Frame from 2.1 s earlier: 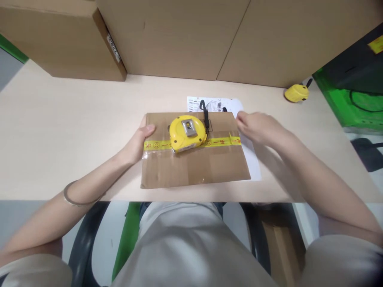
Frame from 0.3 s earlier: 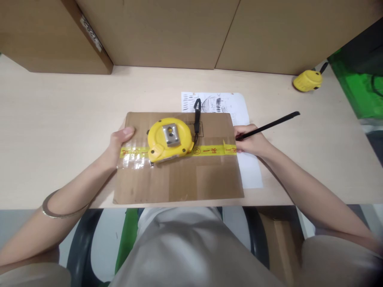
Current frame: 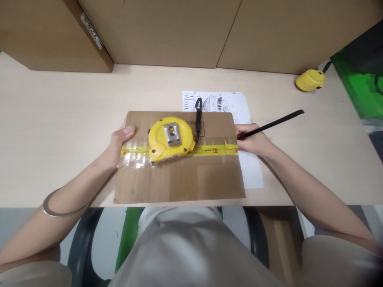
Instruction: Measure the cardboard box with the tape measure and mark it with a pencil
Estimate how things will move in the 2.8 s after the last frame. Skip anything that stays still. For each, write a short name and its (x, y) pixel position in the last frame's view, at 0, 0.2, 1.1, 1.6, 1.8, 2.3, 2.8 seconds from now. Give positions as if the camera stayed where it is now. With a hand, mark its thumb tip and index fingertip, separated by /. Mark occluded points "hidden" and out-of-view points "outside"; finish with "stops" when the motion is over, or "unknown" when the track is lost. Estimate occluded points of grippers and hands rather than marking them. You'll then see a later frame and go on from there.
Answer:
left hand: (137, 125)/(151, 129) (139, 127)/(148, 126) (140, 126)/(146, 131) (138, 124)/(147, 133) (138, 124)/(149, 127) (135, 126)/(145, 118) (109, 110)/(150, 126)
right hand: (224, 143)/(239, 143) (225, 144)/(238, 145) (226, 143)/(240, 143) (228, 144)/(241, 143) (228, 143)/(241, 142) (234, 115)/(243, 126) (160, 168)/(165, 124)

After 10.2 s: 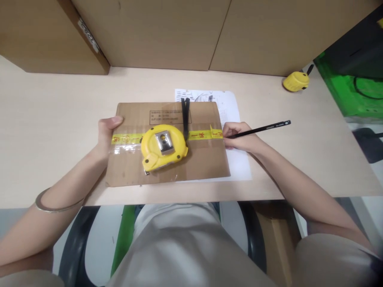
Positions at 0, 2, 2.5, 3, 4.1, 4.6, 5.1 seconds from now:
yellow tape measure with metal clip: (163, 147) (163, 147) (163, 147) (163, 147) (149, 122) (235, 120) (241, 111)
black pencil: (258, 130) (261, 127) (262, 126) (260, 121) hidden hidden hidden
right hand: (215, 143)/(227, 139) (217, 141)/(230, 141) (217, 141)/(231, 141) (217, 139)/(232, 140) (136, 152)/(124, 104) (219, 139)/(221, 113) (217, 134)/(219, 106)

